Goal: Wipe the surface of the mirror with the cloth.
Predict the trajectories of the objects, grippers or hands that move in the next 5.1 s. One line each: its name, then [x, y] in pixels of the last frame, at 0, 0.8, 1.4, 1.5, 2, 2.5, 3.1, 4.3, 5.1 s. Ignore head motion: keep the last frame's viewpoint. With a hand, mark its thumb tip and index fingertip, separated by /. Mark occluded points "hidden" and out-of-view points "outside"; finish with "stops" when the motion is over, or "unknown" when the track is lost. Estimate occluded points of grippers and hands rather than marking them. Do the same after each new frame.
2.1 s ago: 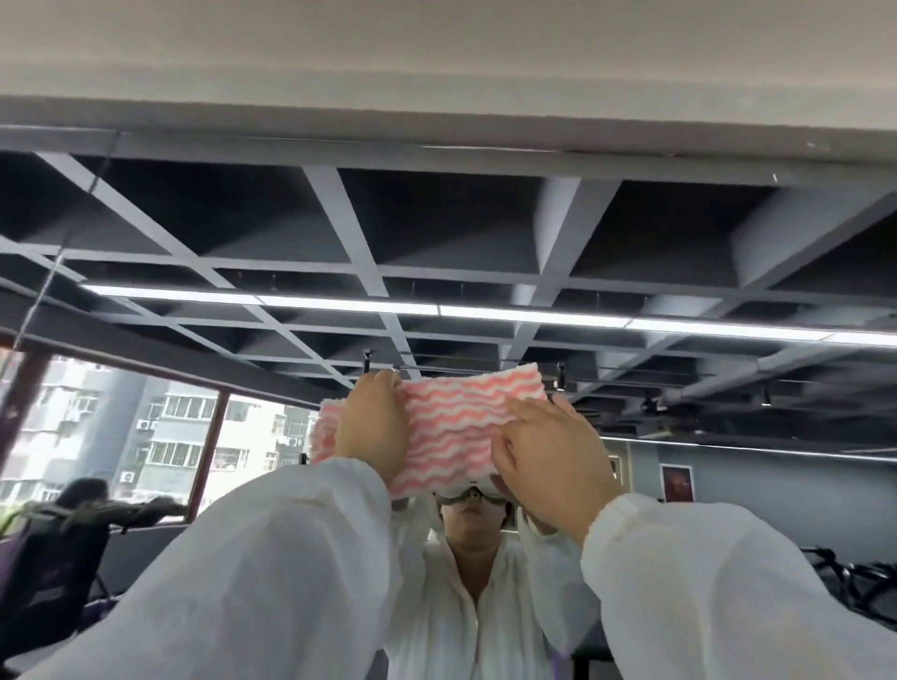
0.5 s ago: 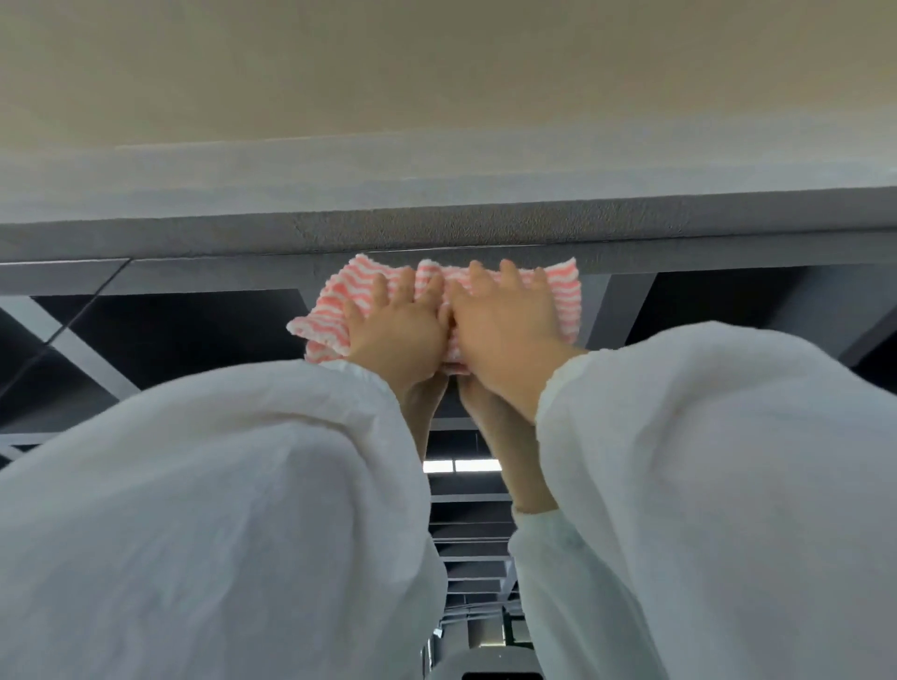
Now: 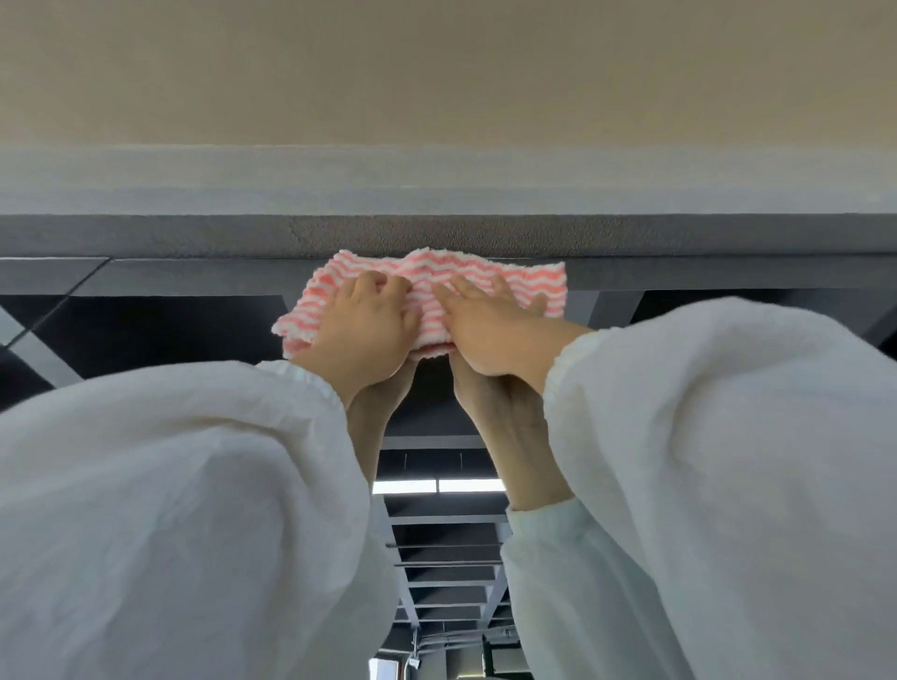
pink and white zigzag cloth: [426, 303] [598, 293] [823, 278] [821, 278] [796, 280] [639, 336] [343, 441] outside outside
left hand: [421, 301]/[402, 285] [610, 296]/[580, 262] outside/[871, 256] outside/[859, 253] [787, 281]/[758, 252] [634, 343]/[606, 301] [312, 482]/[306, 440] outside outside
right hand: [445, 318]/[431, 280] [620, 310]/[606, 259] [883, 291]/[852, 258] [888, 289]/[860, 253] [835, 283]/[818, 250] [653, 348]/[642, 293] [334, 485]/[382, 377] outside outside

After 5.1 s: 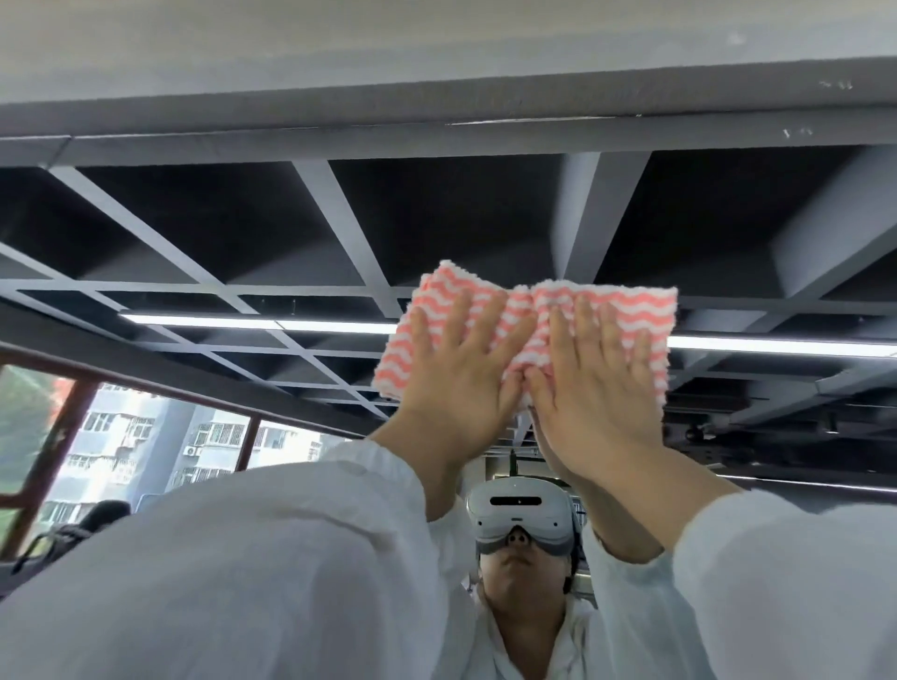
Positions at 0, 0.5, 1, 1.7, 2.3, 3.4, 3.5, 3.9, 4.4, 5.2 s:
pink and white zigzag cloth: [530, 344] [350, 356] [348, 376] [685, 403] [520, 429] [618, 490] [601, 447] [466, 397] [491, 627] [330, 429]
left hand: [522, 365]/[531, 298] [344, 376]/[348, 319] [342, 391]/[336, 328] [694, 405]/[695, 338] [516, 431]/[525, 386] [623, 539]/[655, 448] [601, 497]/[618, 401] [450, 417]/[451, 340] [485, 667]/[476, 549] [302, 462]/[304, 392]
right hand: [546, 364]/[569, 292] [353, 365]/[378, 298] [360, 391]/[375, 328] [712, 454]/[745, 399] [543, 509]/[564, 443] [620, 549]/[677, 514] [602, 500]/[652, 456] [471, 425]/[496, 356] [502, 667]/[526, 575] [321, 452]/[346, 376]

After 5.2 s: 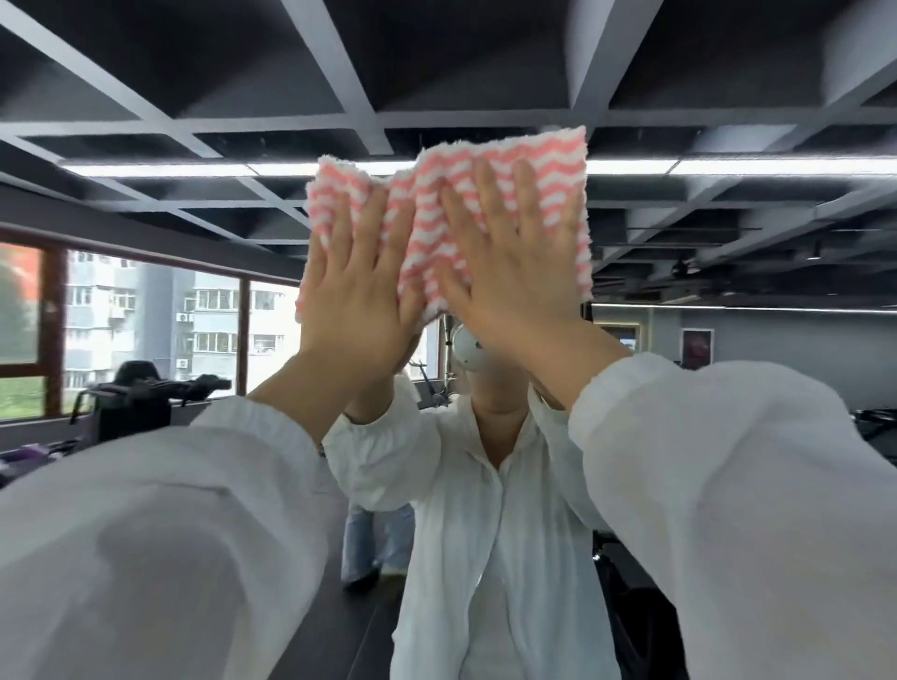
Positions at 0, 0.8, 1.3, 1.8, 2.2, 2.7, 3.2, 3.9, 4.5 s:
pink and white zigzag cloth: [440, 231] [385, 467] [639, 374] [765, 524] [630, 293] [393, 394] [377, 593] [498, 420] [454, 603]
left hand: [420, 264]/[400, 194] [374, 501]/[341, 435] [640, 397]/[610, 326] [736, 552]/[756, 477] [617, 316]/[614, 242] [378, 430]/[359, 363] [371, 657]/[339, 581] [470, 449]/[461, 380] [462, 644]/[428, 560]
right hand: [437, 254]/[449, 171] [391, 500]/[383, 425] [642, 408]/[670, 337] [753, 555]/[801, 489] [630, 314]/[676, 239] [392, 439]/[401, 366] [394, 647]/[374, 562] [494, 445]/[522, 371] [480, 642]/[455, 558]

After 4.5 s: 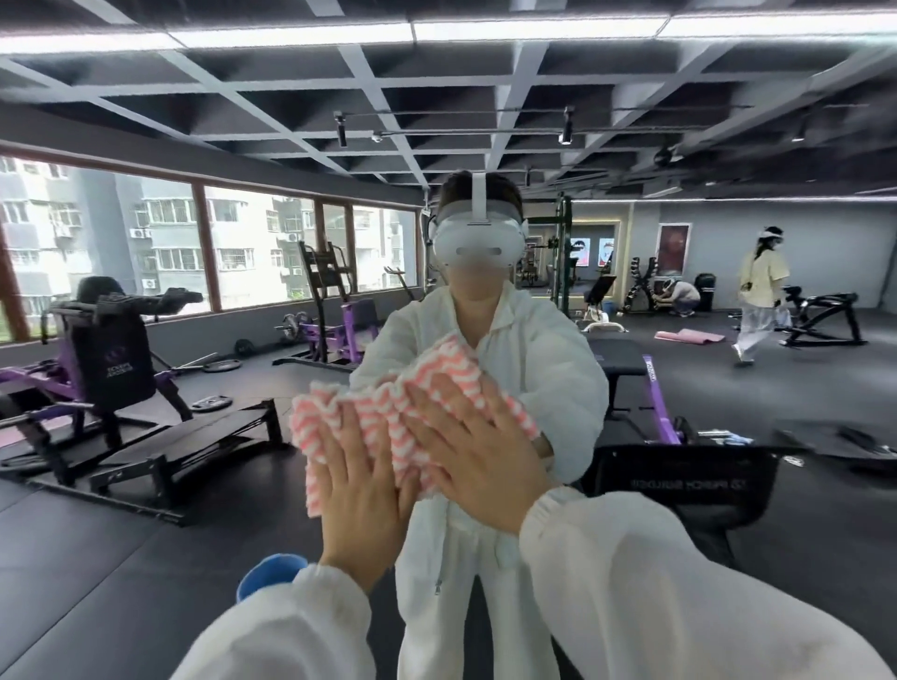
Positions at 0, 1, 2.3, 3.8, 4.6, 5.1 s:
pink and white zigzag cloth: [404, 428] [592, 481] [486, 379] [440, 455] [496, 559] [604, 514]
left hand: [410, 455]/[379, 396] [571, 520]/[581, 461] [462, 415]/[465, 357] [422, 492]/[398, 433] [473, 605]/[479, 533] [555, 563]/[589, 496]
right hand: [427, 455]/[404, 395] [598, 516]/[616, 453] [494, 397]/[499, 335] [470, 468]/[448, 413] [525, 594]/[507, 525] [626, 552]/[634, 485]

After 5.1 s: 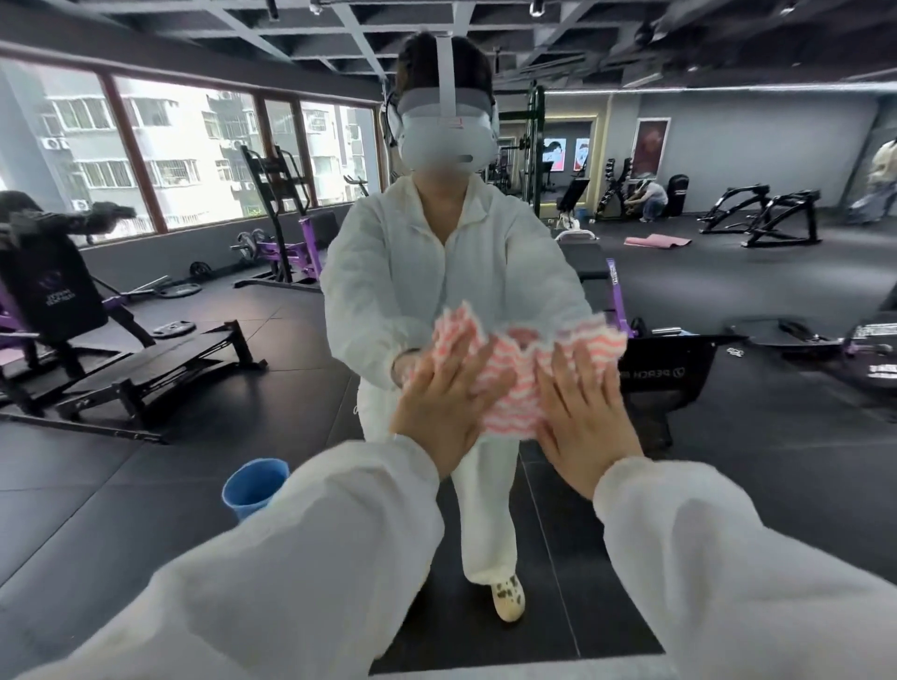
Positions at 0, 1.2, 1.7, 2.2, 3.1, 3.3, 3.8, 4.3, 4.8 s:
pink and white zigzag cloth: [519, 381] [430, 464] [318, 483] [268, 446] [474, 542] [511, 522] [514, 379] [496, 490] [486, 572]
left hand: [476, 428]/[506, 367] [408, 493]/[419, 439] [302, 546]/[283, 480] [257, 497]/[235, 449] [450, 671]/[447, 557] [493, 617]/[474, 505] [503, 409]/[494, 357] [475, 515]/[491, 475] [488, 590]/[480, 551]
right hand: [537, 413]/[544, 351] [460, 493]/[451, 433] [365, 495]/[324, 462] [298, 458]/[262, 411] [514, 570]/[471, 536] [564, 542]/[516, 496] [537, 405]/[534, 352] [509, 518]/[511, 478] [488, 602]/[497, 559]

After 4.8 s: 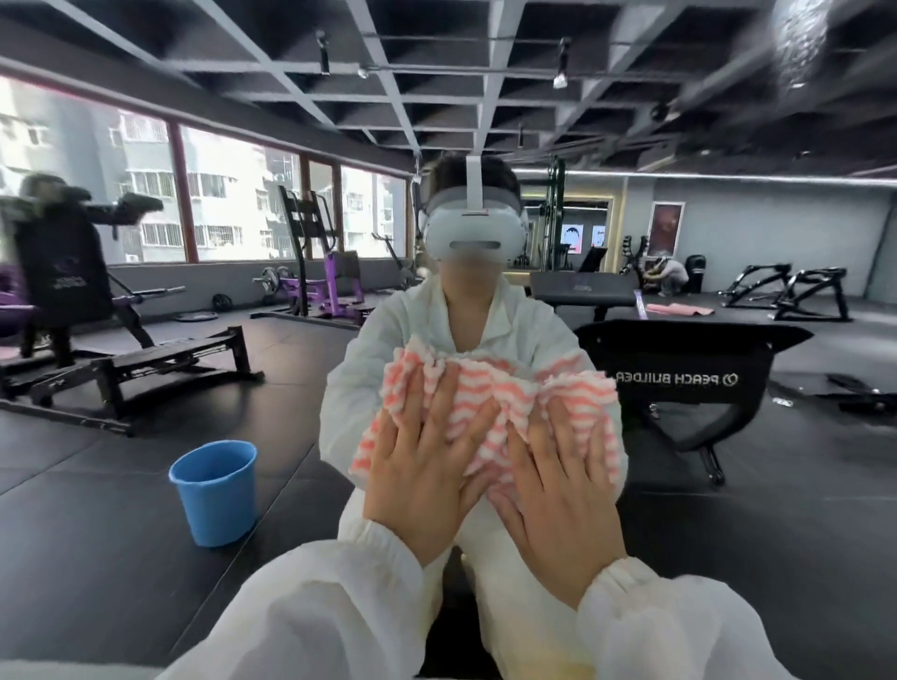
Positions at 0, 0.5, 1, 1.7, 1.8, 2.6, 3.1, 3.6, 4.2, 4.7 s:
pink and white zigzag cloth: [493, 423] [396, 322] [303, 307] [199, 317] [204, 358] [359, 351] [435, 497] [500, 501] [602, 313] [556, 585]
left hand: [495, 457]/[485, 388] [381, 334]/[377, 269] [289, 350]/[250, 285] [186, 375]/[149, 301] [193, 414]/[161, 349] [342, 385]/[326, 319] [419, 534]/[398, 464] [477, 525]/[490, 464] [592, 323]/[600, 247] [512, 622]/[555, 572]
right hand: [494, 466]/[512, 408] [409, 338]/[413, 268] [309, 326]/[287, 248] [195, 348]/[158, 259] [195, 390]/[151, 312] [371, 365]/[371, 297] [458, 512]/[436, 452] [507, 525]/[510, 465] [606, 345]/[635, 279] [572, 637]/[589, 588]

